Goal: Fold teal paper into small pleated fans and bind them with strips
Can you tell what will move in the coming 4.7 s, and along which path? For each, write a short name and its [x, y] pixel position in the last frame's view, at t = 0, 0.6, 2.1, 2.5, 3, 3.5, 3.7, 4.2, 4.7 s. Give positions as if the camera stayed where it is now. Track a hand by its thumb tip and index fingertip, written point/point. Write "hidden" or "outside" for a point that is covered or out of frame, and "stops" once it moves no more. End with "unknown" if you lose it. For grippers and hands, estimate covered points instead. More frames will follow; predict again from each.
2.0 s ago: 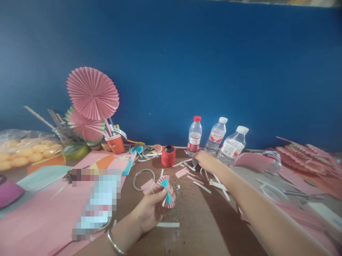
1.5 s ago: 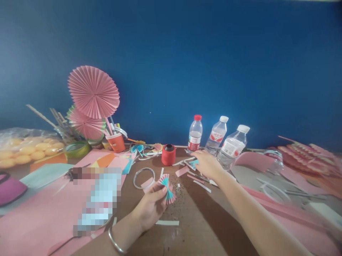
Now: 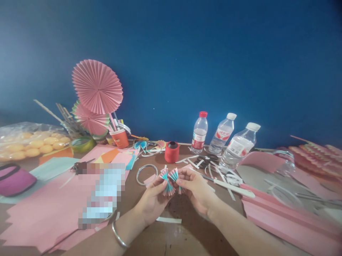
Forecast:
left hand: [169, 181]/[171, 174] [172, 183]/[174, 174] [174, 182]/[176, 181] [170, 178]/[174, 172] [173, 180]/[177, 172] [174, 185]/[177, 183] [173, 181]/[177, 180] [174, 181]/[178, 175] [174, 185]/[177, 180]

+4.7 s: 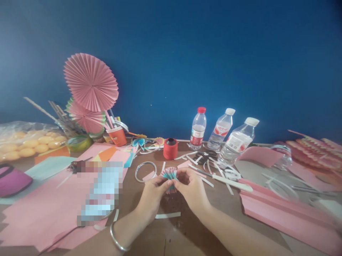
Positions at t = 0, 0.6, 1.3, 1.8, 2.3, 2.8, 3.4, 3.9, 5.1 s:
small teal and pink pleated paper fan: [168, 179] [167, 178] [167, 179] [167, 178] [167, 179] [164, 174] [167, 177] [168, 180] [174, 183]
small teal and pink pleated paper fan: [173, 177] [175, 176] [175, 177] [174, 177] [173, 177] [175, 184] [177, 180] stops
right hand: [173, 180]/[175, 175] [177, 175]/[180, 169] [175, 176]/[179, 171] [175, 177]/[178, 172] [173, 179]/[177, 174] [170, 189]/[171, 181] [178, 182]/[175, 181] stops

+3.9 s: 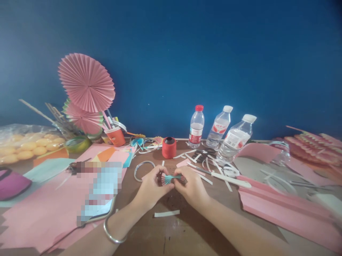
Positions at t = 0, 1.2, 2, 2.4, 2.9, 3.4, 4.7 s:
small teal and pink pleated paper fan: [166, 179] [173, 182] [173, 181] [170, 177] [168, 176] [170, 178] [162, 169]
small teal and pink pleated paper fan: [176, 178] [176, 179] [176, 180] [176, 177] [178, 189] [178, 194] [171, 174]
left hand: [174, 185]/[169, 176] [171, 183]/[173, 178] [171, 181]/[172, 179] [168, 174]/[168, 170] [163, 179]/[164, 167] [167, 182]/[173, 173] [166, 173]/[169, 172]
right hand: [177, 180]/[174, 178] [176, 180]/[175, 178] [177, 179]/[174, 171] [179, 176]/[175, 164] [186, 176]/[178, 175] [184, 190]/[172, 191] [176, 175]/[174, 175]

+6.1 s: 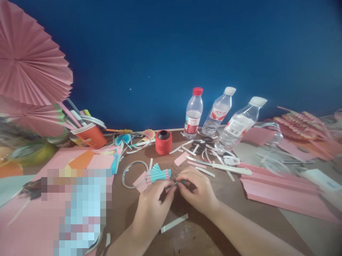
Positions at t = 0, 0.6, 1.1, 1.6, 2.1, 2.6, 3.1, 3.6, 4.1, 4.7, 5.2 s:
small teal and pink pleated paper fan: [176, 185] [175, 187] [177, 191] [174, 185] [173, 180] [173, 176] [170, 176] [172, 177] [172, 179] stops
left hand: [173, 189]/[174, 186] [170, 182]/[175, 184] [175, 186]/[176, 185] [168, 182]/[169, 183] [168, 181]/[166, 181] [173, 184]/[171, 183] [172, 181]/[166, 176] [172, 181]/[168, 174] [171, 182]/[170, 176] [172, 182]/[172, 176] [172, 183]/[173, 177]
right hand: [181, 183]/[177, 182] [182, 181]/[178, 181] [179, 184]/[179, 182] [179, 195]/[175, 177] [176, 193]/[176, 173] [179, 180]/[180, 176] [177, 179]/[175, 176] [174, 182]/[174, 178] [177, 182]/[173, 178] stops

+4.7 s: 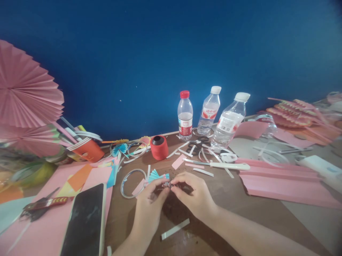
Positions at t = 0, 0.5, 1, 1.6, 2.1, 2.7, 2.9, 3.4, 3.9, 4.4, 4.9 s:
small teal and pink pleated paper fan: [168, 185] [168, 186] [168, 187] [170, 188] [169, 188] [170, 190] [170, 189] [171, 186] [172, 188] [171, 194] [176, 201]
left hand: [169, 187]/[170, 181] [170, 189]/[171, 182] [169, 189]/[171, 184] [170, 190]/[173, 188] [170, 191]/[169, 186] [169, 190]/[170, 186] [169, 190]/[171, 189] [164, 190]/[167, 186] [166, 193]/[167, 191] [165, 195]/[168, 197] [171, 199]/[176, 200]
right hand: [175, 188]/[171, 185] [174, 188]/[171, 186] [172, 191]/[169, 186] [172, 192]/[174, 188] [171, 192]/[171, 190] [172, 190]/[171, 189] [171, 190]/[170, 194] [173, 188]/[171, 186] [171, 191]/[171, 189] [171, 195]/[180, 199] [179, 173]/[178, 179]

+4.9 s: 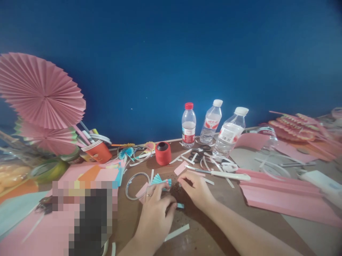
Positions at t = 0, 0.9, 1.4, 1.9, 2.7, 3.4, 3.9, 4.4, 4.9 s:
small teal and pink pleated paper fan: [161, 181] [163, 189] [169, 190] [175, 192] [174, 186] [176, 185] [175, 186] stops
small teal and pink pleated paper fan: [178, 206] [157, 179] stops
left hand: [173, 203]/[178, 204] [155, 193]/[157, 189] [171, 186]/[173, 187] [172, 187]/[175, 187] [168, 184]/[169, 186] [171, 188]/[173, 186] [171, 188]/[173, 188] stops
right hand: [182, 178]/[180, 184] [181, 176]/[179, 182] [178, 185]/[173, 184] [178, 185]/[177, 181] [176, 201]/[176, 176] [178, 189]/[176, 181] [178, 187]/[175, 183] [177, 186]/[174, 185] [179, 186]/[177, 189]

